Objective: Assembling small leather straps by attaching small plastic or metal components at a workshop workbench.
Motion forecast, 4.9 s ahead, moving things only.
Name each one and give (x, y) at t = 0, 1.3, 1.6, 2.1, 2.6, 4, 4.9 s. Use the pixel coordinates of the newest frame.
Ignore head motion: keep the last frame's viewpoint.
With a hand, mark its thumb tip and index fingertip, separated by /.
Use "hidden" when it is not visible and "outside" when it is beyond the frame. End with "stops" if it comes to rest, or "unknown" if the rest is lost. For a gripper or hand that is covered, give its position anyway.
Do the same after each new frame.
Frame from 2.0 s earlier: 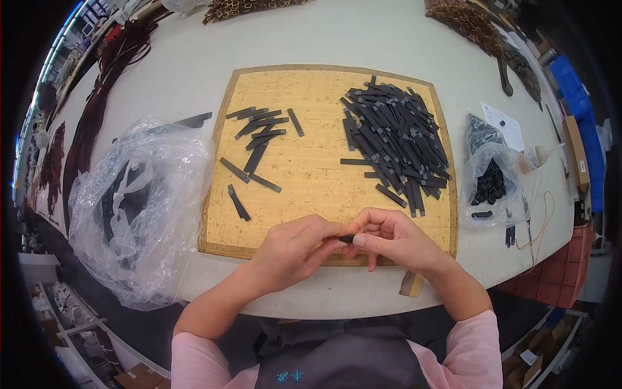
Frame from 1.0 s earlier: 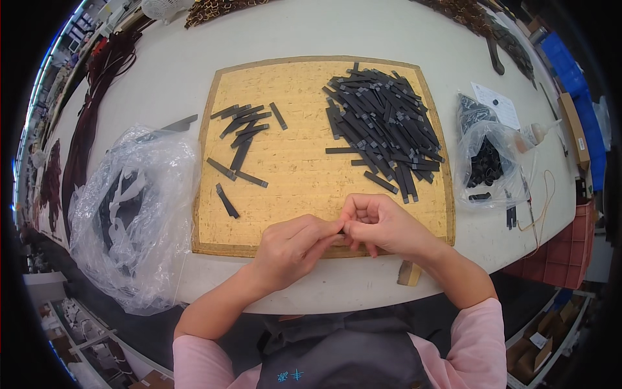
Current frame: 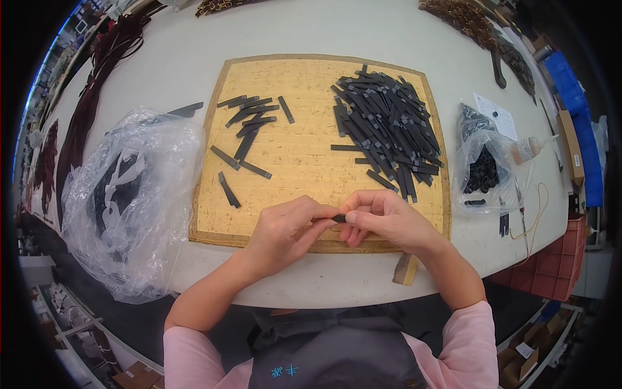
small black leather loop: (340, 219) (342, 220) (343, 220) (341, 218) (335, 213) (334, 208) (337, 208)
right hand: (343, 218)/(342, 221) (346, 222)/(350, 220) (343, 224)/(345, 221) (341, 220)/(343, 220) (339, 223)/(344, 214) (338, 208)/(339, 209) (340, 208)/(344, 208)

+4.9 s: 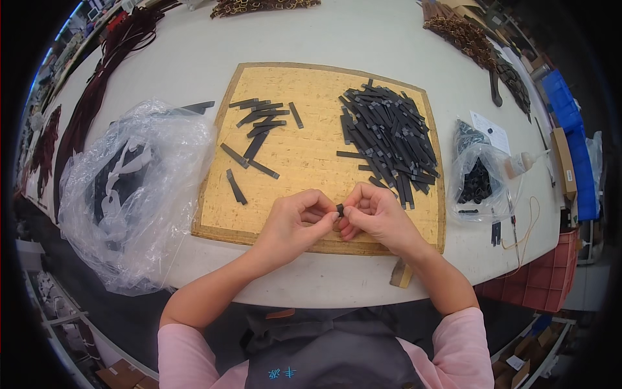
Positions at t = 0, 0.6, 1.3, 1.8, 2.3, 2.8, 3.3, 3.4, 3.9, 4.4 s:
small black leather loop: (340, 210) (339, 211) (339, 204) (406, 187) hidden hidden hidden hidden hidden hidden
short black leather strip: (237, 187) (237, 187) (237, 187) (237, 187) (237, 187) (239, 179) (339, 196) (340, 197) (341, 190) (338, 202)
short black leather strip: (235, 187) (235, 187) (235, 187) (235, 187) (235, 187) (238, 180) (338, 198) (338, 197) (334, 196) (332, 205)
left hand: (335, 216)/(332, 215) (333, 221)/(330, 220) (333, 214)/(331, 214) (317, 212)/(323, 202) (444, 388)/outside outside (316, 194)/(341, 176) (323, 189)/(335, 174) (320, 193)/(323, 187) (317, 197)/(322, 192)
right hand: (343, 210)/(346, 211) (339, 219)/(345, 215) (343, 213)/(345, 212) (410, 198)/(416, 193) (377, 197)/(376, 189) (255, 196)/(253, 190) (352, 204)/(349, 195) (357, 203)/(354, 196) (365, 196)/(358, 186) (358, 202)/(356, 197)

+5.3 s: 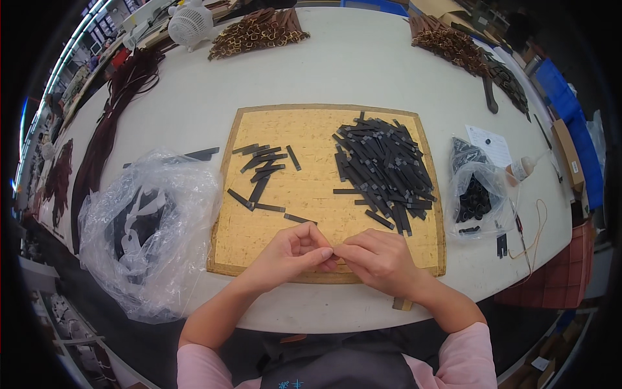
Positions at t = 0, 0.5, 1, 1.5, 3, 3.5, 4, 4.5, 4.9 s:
short black leather strip: (334, 256) (342, 276) (344, 241) (343, 243) (356, 241) (350, 240) (346, 246) (346, 250) (337, 245)
left hand: (329, 250)/(330, 248) (339, 283)/(343, 278) (331, 252)/(329, 243) (337, 252)/(335, 245) (345, 243)/(347, 241) (343, 245)/(342, 244) (343, 249)/(338, 246) (342, 253)/(335, 250) (332, 250)/(328, 248)
right hand: (347, 257)/(340, 246) (343, 266)/(327, 279) (351, 247)/(345, 234) (349, 249)/(347, 238) (356, 243)/(358, 237) (356, 240)/(355, 232) (357, 252)/(354, 246) (356, 251)/(356, 243) (349, 242)/(348, 234)

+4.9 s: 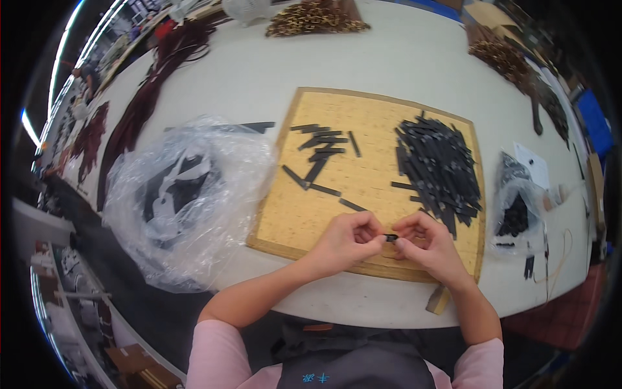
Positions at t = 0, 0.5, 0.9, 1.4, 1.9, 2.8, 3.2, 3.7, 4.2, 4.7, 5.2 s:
left hand: (384, 241)/(380, 239) (384, 238)/(381, 237) (383, 236)/(382, 235) (384, 236)/(381, 235) (383, 237)/(380, 236) (382, 235)/(378, 234) (382, 235)/(378, 234) (382, 239)/(379, 235) (386, 253)/(388, 245) (381, 247)/(391, 240) (384, 247)/(393, 238)
right hand: (403, 236)/(402, 228) (395, 240)/(395, 240) (396, 236)/(398, 240) (393, 236)/(395, 240) (391, 235)/(394, 240) (392, 235)/(394, 239) (392, 235)/(394, 239) (391, 240)/(396, 241) (397, 254)/(404, 248) stops

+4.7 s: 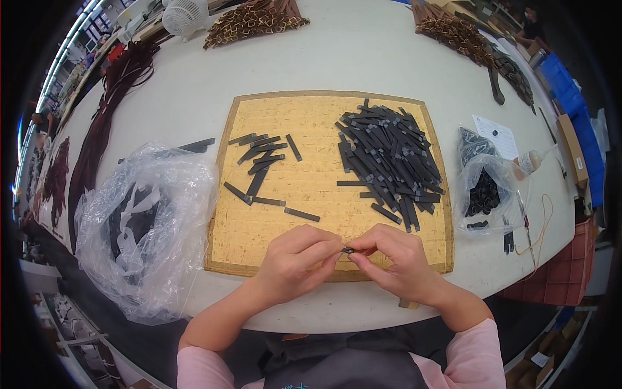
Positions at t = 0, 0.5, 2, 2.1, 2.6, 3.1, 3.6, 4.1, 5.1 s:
right hand: (354, 257)/(356, 247) (356, 257)/(358, 249) (352, 257)/(355, 249) (352, 257)/(355, 250) (347, 257)/(354, 247) (350, 254)/(361, 259) (348, 248)/(352, 252) (355, 247)/(347, 248) (353, 258)/(357, 255)

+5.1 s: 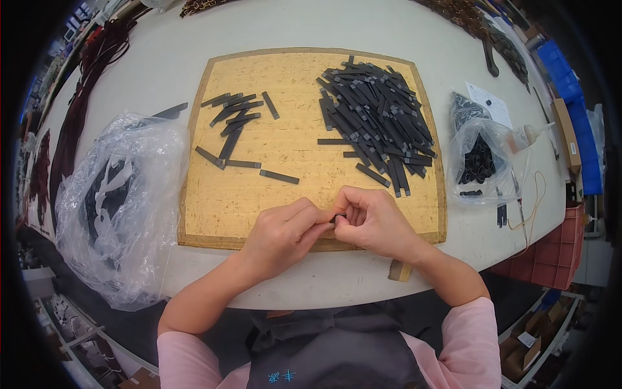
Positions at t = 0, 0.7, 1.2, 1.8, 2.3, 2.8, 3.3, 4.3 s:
short black leather strip: (337, 218) (335, 220) (335, 215) (330, 206) (330, 199) (329, 192) (324, 195) (328, 199)
left hand: (322, 226)/(326, 217) (324, 226)/(326, 218) (326, 220)/(328, 211) (318, 209)/(318, 197) (321, 207)/(323, 203) (322, 203)/(321, 200) (319, 203)/(314, 201) (321, 201)/(327, 197)
right hand: (337, 226)/(341, 223) (337, 217)/(339, 220) (339, 212)/(344, 215) (335, 215)/(336, 207) (334, 210)/(337, 203) (332, 203)/(337, 198) (327, 206)/(334, 201) (330, 210)/(330, 192)

